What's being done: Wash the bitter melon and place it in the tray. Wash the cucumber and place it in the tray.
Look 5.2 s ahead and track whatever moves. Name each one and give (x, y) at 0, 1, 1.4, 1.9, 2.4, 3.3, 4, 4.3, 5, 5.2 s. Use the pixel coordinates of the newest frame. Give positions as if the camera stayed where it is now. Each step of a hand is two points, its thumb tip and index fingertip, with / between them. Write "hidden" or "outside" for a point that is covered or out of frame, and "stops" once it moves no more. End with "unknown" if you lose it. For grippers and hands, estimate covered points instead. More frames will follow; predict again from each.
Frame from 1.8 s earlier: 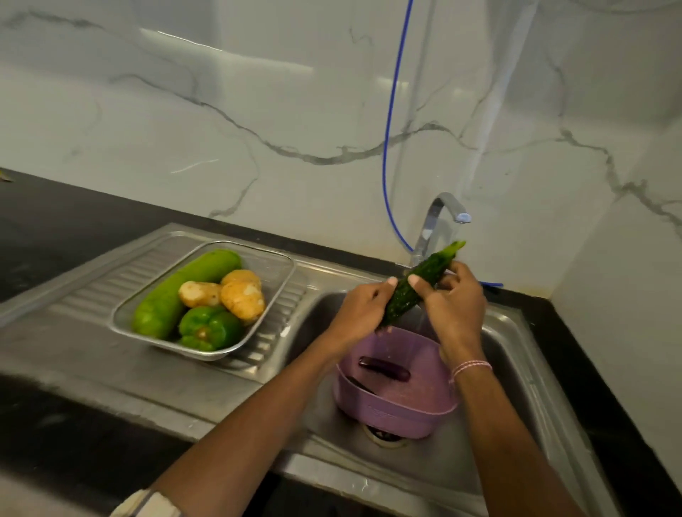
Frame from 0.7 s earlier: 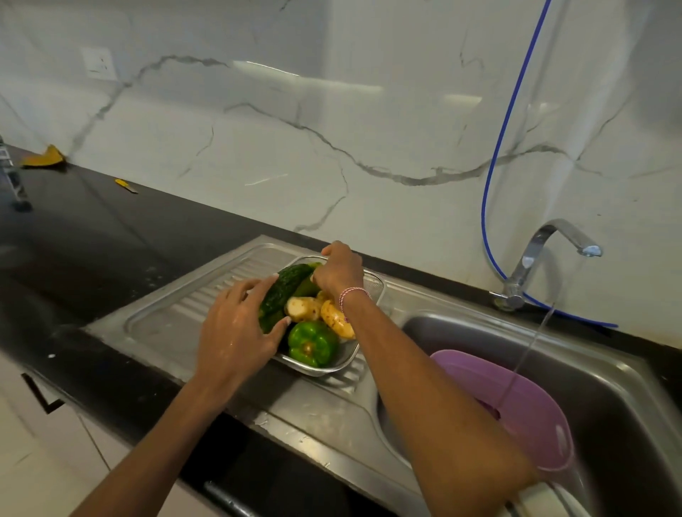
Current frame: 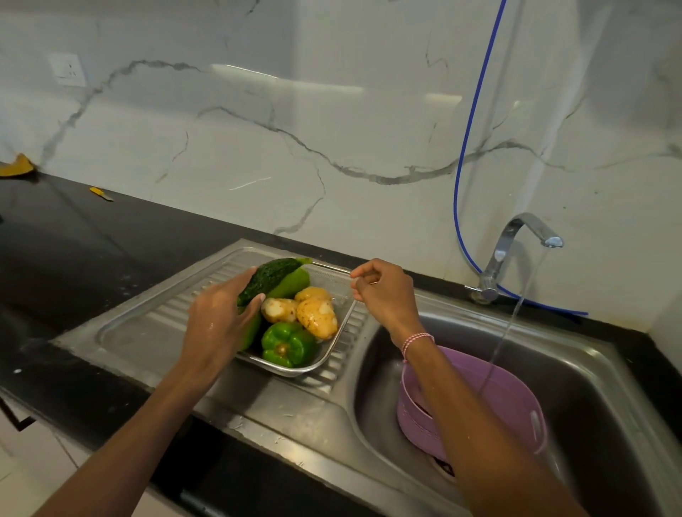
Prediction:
smooth dark green cucumber: (436, 415) (436, 415) (447, 422) (475, 347) (470, 344) (478, 369) (479, 371) (483, 364) (468, 356) (471, 357)
left hand: (260, 296)/(254, 269) (439, 377)/(448, 383) (440, 409)/(447, 403) (475, 366)/(461, 354) (482, 355)/(465, 344) (485, 342)/(485, 370) (487, 345)/(493, 385) (484, 379)/(486, 365) (471, 344)/(474, 366) (469, 337)/(479, 366)
right hand: (359, 282)/(351, 277) (464, 394)/(459, 397) (451, 425)/(450, 417) (476, 334)/(484, 334) (493, 332)/(479, 338) (507, 330)/(501, 338) (527, 328)/(507, 334) (518, 328)/(508, 334) (474, 328)/(479, 326) (472, 333)/(487, 332)

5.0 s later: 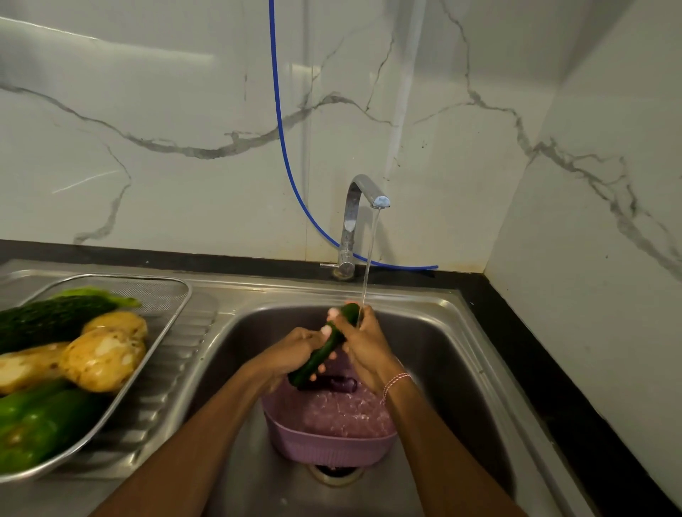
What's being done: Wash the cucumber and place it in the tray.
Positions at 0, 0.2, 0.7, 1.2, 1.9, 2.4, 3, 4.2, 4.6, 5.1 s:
smooth dark green cucumber: (326, 346) (328, 347) (324, 343) (333, 353) (339, 352) (349, 332) (344, 311) (345, 344) (333, 345) (342, 343)
left hand: (330, 330)/(337, 353) (328, 323)/(341, 353) (319, 320)/(333, 348) (340, 327)/(346, 358) (342, 322)/(352, 354) (323, 305)/(330, 298) (329, 312)/(315, 316) (355, 365)/(357, 347) (336, 332)/(346, 344) (355, 359)/(351, 334)
right hand: (332, 311)/(339, 306) (331, 316)/(348, 311) (316, 322)/(337, 298) (377, 301)/(359, 316) (381, 299)/(370, 309) (357, 298)/(340, 318) (353, 300)/(366, 300) (393, 300)/(364, 315) (330, 321)/(352, 297) (380, 299)/(353, 307)

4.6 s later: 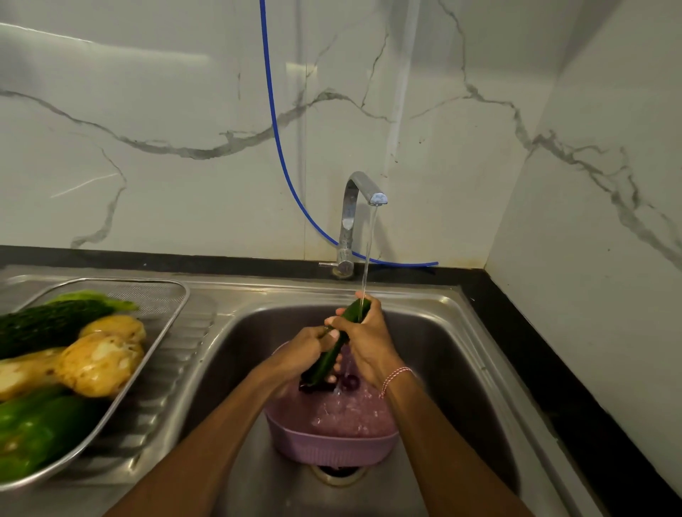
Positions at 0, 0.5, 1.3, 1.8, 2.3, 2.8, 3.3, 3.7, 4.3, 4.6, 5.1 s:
smooth dark green cucumber: (334, 345) (342, 342) (338, 350) (341, 353) (336, 341) (325, 342) (324, 343) (327, 353) (332, 354) (324, 357) (304, 345)
left hand: (336, 332)/(346, 343) (355, 359)/(351, 334) (345, 367)/(337, 345) (355, 371)/(347, 350) (343, 358)/(335, 343) (341, 351)/(336, 337) (338, 356)/(338, 352) (343, 369)/(340, 362) (342, 370)/(342, 366) (335, 360)/(321, 353) (320, 356)/(300, 340)
right hand: (329, 321)/(351, 296) (380, 297)/(353, 306) (356, 307)/(348, 302) (384, 300)/(356, 316) (358, 301)/(354, 312) (350, 299)/(337, 298) (353, 295)/(338, 304) (354, 297)/(348, 318) (351, 302)/(347, 328) (327, 327)/(336, 345) (361, 336)/(358, 356)

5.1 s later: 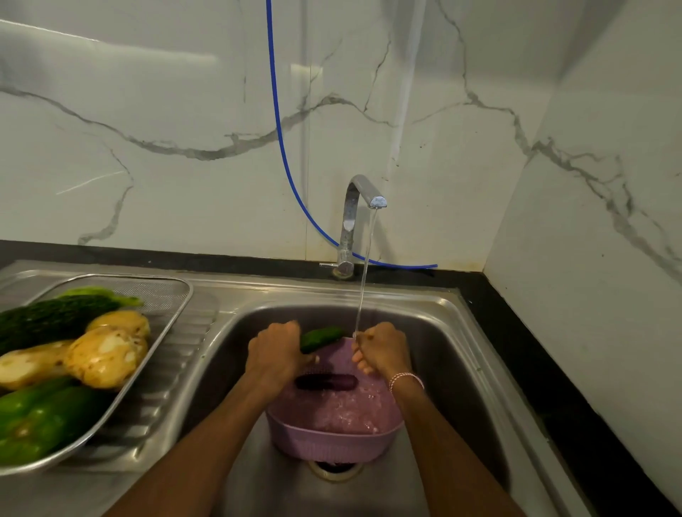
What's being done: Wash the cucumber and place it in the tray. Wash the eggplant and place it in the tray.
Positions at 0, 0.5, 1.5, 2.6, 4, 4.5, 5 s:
smooth dark green cucumber: (304, 343) (301, 353) (329, 350) (53, 335) (48, 337) stops
small purple eggplant: (326, 382) (326, 382) (326, 382) hidden (341, 330) (351, 296) (347, 305)
left hand: (319, 355)/(300, 338) (294, 349)/(301, 342) (320, 339)/(317, 290) (6, 368)/outside (288, 331)/(292, 320) (343, 315)/(344, 297) (347, 320)/(344, 305)
right hand: (360, 336)/(356, 355) (335, 372)/(332, 354) (317, 391)/(322, 347) (82, 320)/(41, 313) (337, 344)/(341, 339) (343, 305)/(337, 300) (342, 306)/(336, 307)

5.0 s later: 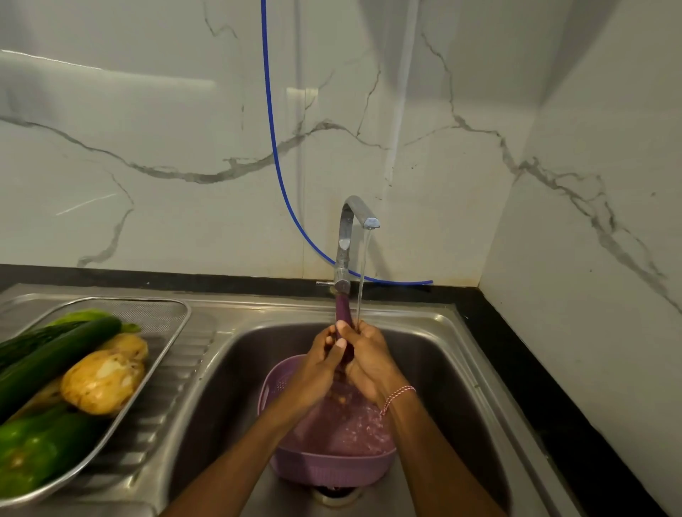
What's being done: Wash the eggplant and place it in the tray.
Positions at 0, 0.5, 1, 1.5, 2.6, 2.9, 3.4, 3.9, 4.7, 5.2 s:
small purple eggplant: (344, 323) (353, 328) (348, 333) (345, 335) (352, 330) (347, 331) (351, 324) (338, 320) (343, 342) (343, 343)
left hand: (344, 338)/(341, 323) (351, 351)/(345, 329) (336, 356)/(337, 346) (318, 348)/(333, 356) (342, 344)/(343, 348) (323, 334)/(345, 360) (328, 338)/(339, 367) (320, 351)/(300, 329) (343, 357)/(340, 341) (345, 359)/(340, 339)
right hand: (339, 324)/(333, 324) (352, 311)/(339, 323) (332, 328)/(337, 315) (335, 316)/(339, 315) (343, 310)/(342, 315) (335, 312)/(334, 318) (343, 312)/(352, 301) (340, 326)/(346, 315) (342, 314)/(332, 319) (344, 319)/(330, 316)

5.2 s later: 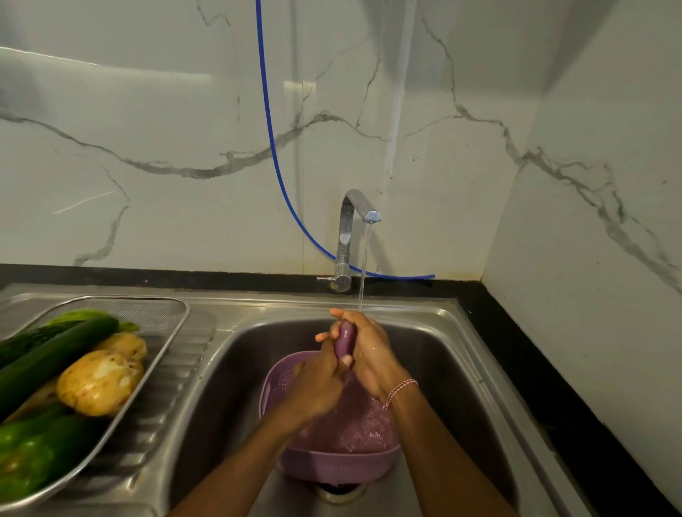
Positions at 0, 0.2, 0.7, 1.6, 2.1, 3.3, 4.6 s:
small purple eggplant: (345, 340) (352, 344) (353, 343) (344, 334) (335, 346) (353, 326) (348, 359)
left hand: (347, 356)/(342, 336) (347, 365)/(343, 342) (344, 363)/(340, 338) (340, 341)/(346, 360) (346, 339)/(317, 326) (342, 338)/(335, 320) (351, 361)/(350, 341)
right hand: (345, 315)/(331, 312) (353, 316)/(340, 310) (354, 314)/(341, 306) (332, 326)/(334, 322) (342, 323)/(338, 336) (351, 308)/(341, 329) (330, 342)/(342, 328)

